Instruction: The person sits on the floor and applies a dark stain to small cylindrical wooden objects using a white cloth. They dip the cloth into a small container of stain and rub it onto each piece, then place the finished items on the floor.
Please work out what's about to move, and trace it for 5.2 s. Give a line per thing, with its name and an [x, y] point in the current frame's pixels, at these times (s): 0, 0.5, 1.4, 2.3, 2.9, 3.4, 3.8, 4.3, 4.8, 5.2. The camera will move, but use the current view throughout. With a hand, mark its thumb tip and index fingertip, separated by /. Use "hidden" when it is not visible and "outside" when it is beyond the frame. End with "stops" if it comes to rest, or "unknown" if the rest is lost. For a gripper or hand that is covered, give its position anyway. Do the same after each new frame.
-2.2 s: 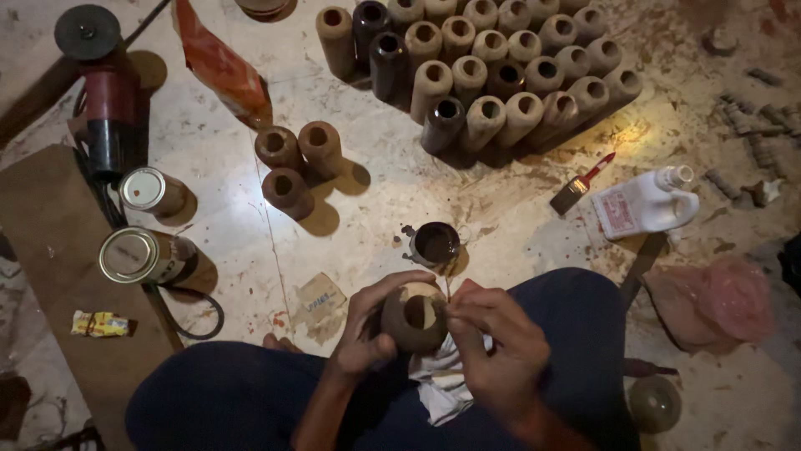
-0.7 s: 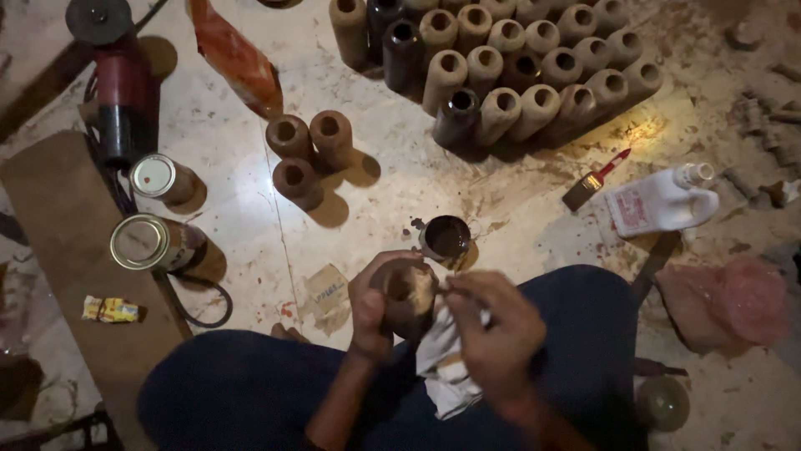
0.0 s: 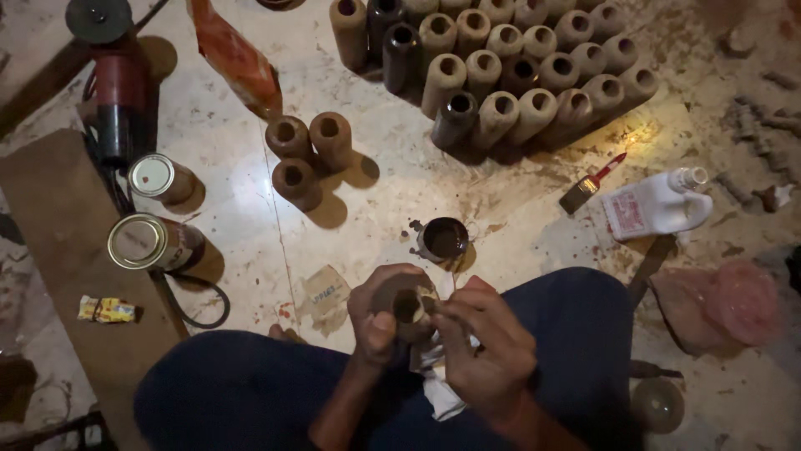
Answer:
dark-stained wooden cylinder vase: [405, 308] [409, 314] [414, 320] [415, 322] [418, 323] [420, 316] [393, 297] [390, 294] [386, 274] [386, 270]
white cloth: [442, 378] [439, 383] [445, 389] [445, 393] [443, 390] [448, 390] [443, 373] [435, 385] [462, 349] [456, 331]
left hand: [388, 315]/[415, 272] [399, 327]/[418, 279] [389, 327]/[426, 286] [397, 330]/[431, 290] [401, 326]/[435, 291] [403, 319]/[432, 282] [330, 256]/[396, 247] [337, 251]/[407, 258] [349, 247]/[391, 248] [342, 249]/[385, 247]
right hand: [440, 312]/[445, 307] [443, 311]/[443, 321] [461, 317]/[458, 328] [456, 310]/[457, 313] [461, 320]/[457, 319] [431, 330]/[444, 309] [455, 328]/[454, 326] [431, 331]/[431, 328] [472, 263]/[472, 249] [448, 241]/[449, 241]

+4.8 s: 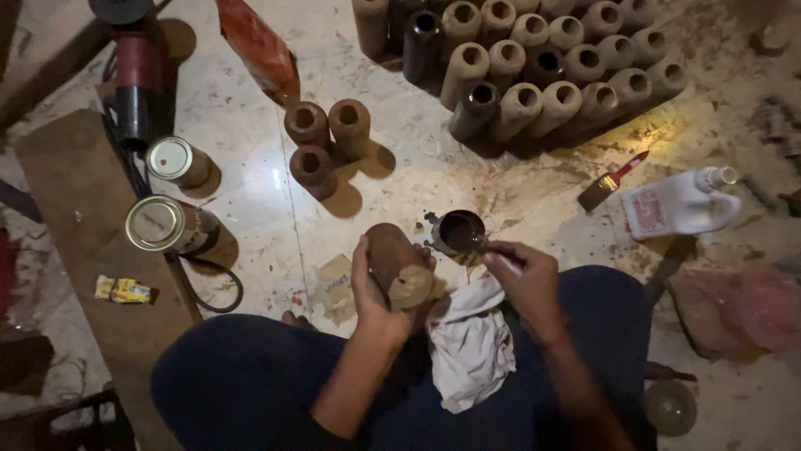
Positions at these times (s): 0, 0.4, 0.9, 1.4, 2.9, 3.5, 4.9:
dark-stained wooden cylinder vase: [398, 266] [398, 261] [405, 258] [417, 265] [418, 266] [421, 268] [413, 266]
white cloth: [472, 343] [467, 325] [463, 316] [461, 329] [445, 335] [434, 335] [444, 324]
left hand: [362, 236]/[404, 239] [354, 239]/[398, 238] [364, 239]/[409, 243] [377, 241]/[415, 246] [385, 250]/[420, 255] [384, 243]/[423, 249] [376, 243]/[407, 250]
right hand: [485, 257]/[485, 243] [461, 234]/[462, 235] [458, 234]/[457, 234] [465, 294]/[465, 274] [430, 283]/[431, 273] [423, 312]/[427, 299] [431, 294]/[438, 287]

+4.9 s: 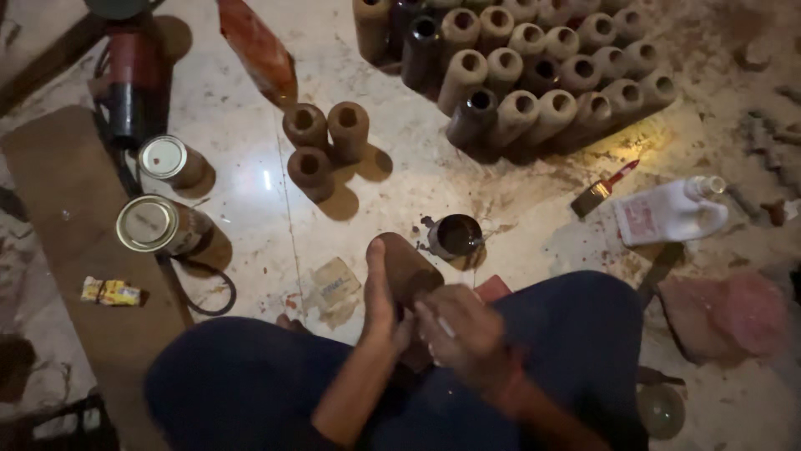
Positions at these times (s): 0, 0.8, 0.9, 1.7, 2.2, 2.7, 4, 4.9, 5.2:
dark-stained wooden cylinder vase: [408, 269] [408, 271] [410, 271] [408, 277] [412, 243] [413, 120] [405, 128] stops
light brown wooden cylinder vase: [348, 130] [348, 130] [348, 130] [348, 130] [348, 130] [348, 130] [343, 175] [401, 233] [417, 244]
white cloth: [442, 328] [444, 337] [446, 335] [458, 318] [434, 375] [415, 358] [443, 302] [448, 302] [465, 303]
left hand: [372, 246]/[402, 253] [374, 247]/[405, 251] [374, 243]/[404, 245] [373, 250]/[413, 257] [417, 248]/[397, 212] [419, 143]/[403, 87] [322, 159]/[302, 136] [361, 209]/[386, 209] [385, 213]/[409, 218]
right hand: [429, 298]/[436, 291] [441, 274]/[446, 268] [446, 277]/[450, 272] [473, 273]/[476, 268] [422, 406]/[419, 409] [393, 359]/[387, 364] [476, 247]/[477, 235] [462, 239]/[464, 236] [482, 262]/[480, 246]

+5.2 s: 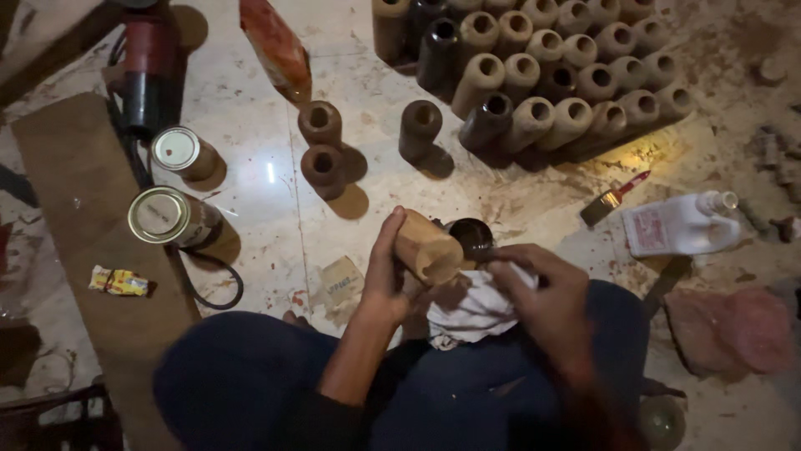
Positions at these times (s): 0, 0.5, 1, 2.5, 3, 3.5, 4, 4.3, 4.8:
white cloth: [472, 308] [455, 317] [445, 322] [447, 321] [449, 322] [449, 323] [442, 322] [448, 319] [453, 318]
right hand: [491, 267]/[489, 252] [448, 273]/[454, 262] [445, 290]/[451, 283] [453, 276]/[458, 275] [451, 271]/[456, 267] [451, 277]/[458, 273] [450, 264]/[455, 256] [454, 257]/[457, 250] [465, 264]/[471, 258]

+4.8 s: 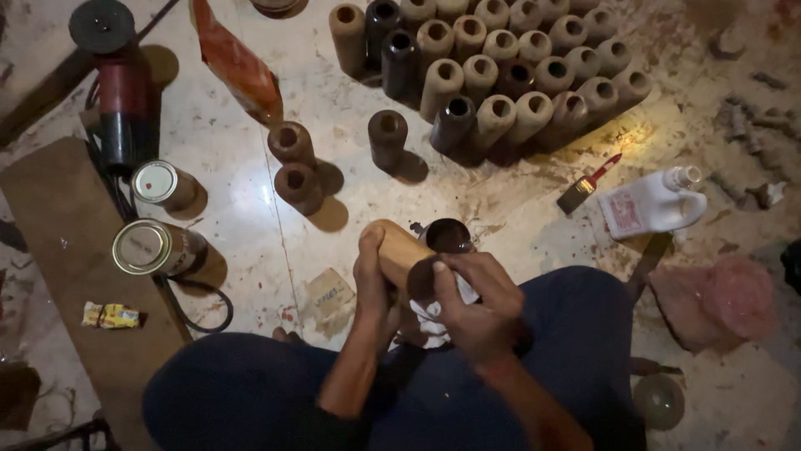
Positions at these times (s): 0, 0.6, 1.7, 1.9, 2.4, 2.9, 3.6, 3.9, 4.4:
light brown wooden cylinder vase: [405, 261] [403, 257] [363, 198] [341, 116] [347, 140] stops
brown wooden cylinder vase: [290, 143] [290, 143] [290, 143] [290, 143] [290, 143] [290, 138] [221, 133] [330, 232] [390, 256]
white cloth: [436, 317] [441, 311] [413, 315] [427, 308] [418, 315] [412, 313] [427, 305] [436, 300] [448, 302]
left hand: [370, 228]/[395, 226] [369, 228]/[395, 227] [338, 191]/[306, 172] [356, 142]/[309, 78] [349, 145]/[335, 135] [324, 159]/[292, 93] [171, 107]/[178, 107] [265, 205]/[301, 197] [362, 234]/[392, 237]
right hand: [443, 263]/[448, 256] [460, 256]/[464, 248] [405, 300]/[406, 294] [390, 304]/[393, 299] [387, 307]/[388, 305] [414, 282]/[411, 273] [448, 247]/[444, 245] [449, 242]/[444, 243] [461, 249]/[463, 232]

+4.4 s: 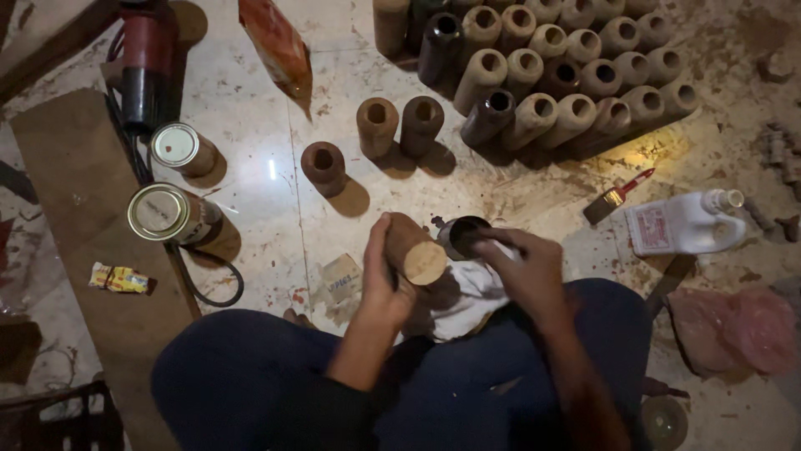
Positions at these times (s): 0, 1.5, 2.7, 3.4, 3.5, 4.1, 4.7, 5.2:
brown wooden cylinder vase: [412, 249] [431, 267] stops
white cloth: [461, 301] [447, 362] [451, 381] [468, 355] [460, 362] stops
left hand: [380, 222]/[408, 228] [399, 232]/[428, 241] [399, 227]/[419, 232] [398, 237]/[400, 226] [392, 231]/[417, 233] stops
right hand: [481, 248]/[484, 232] [424, 359]/[421, 348] [426, 369]/[425, 362] [433, 347]/[436, 339] [429, 350]/[429, 341] stops

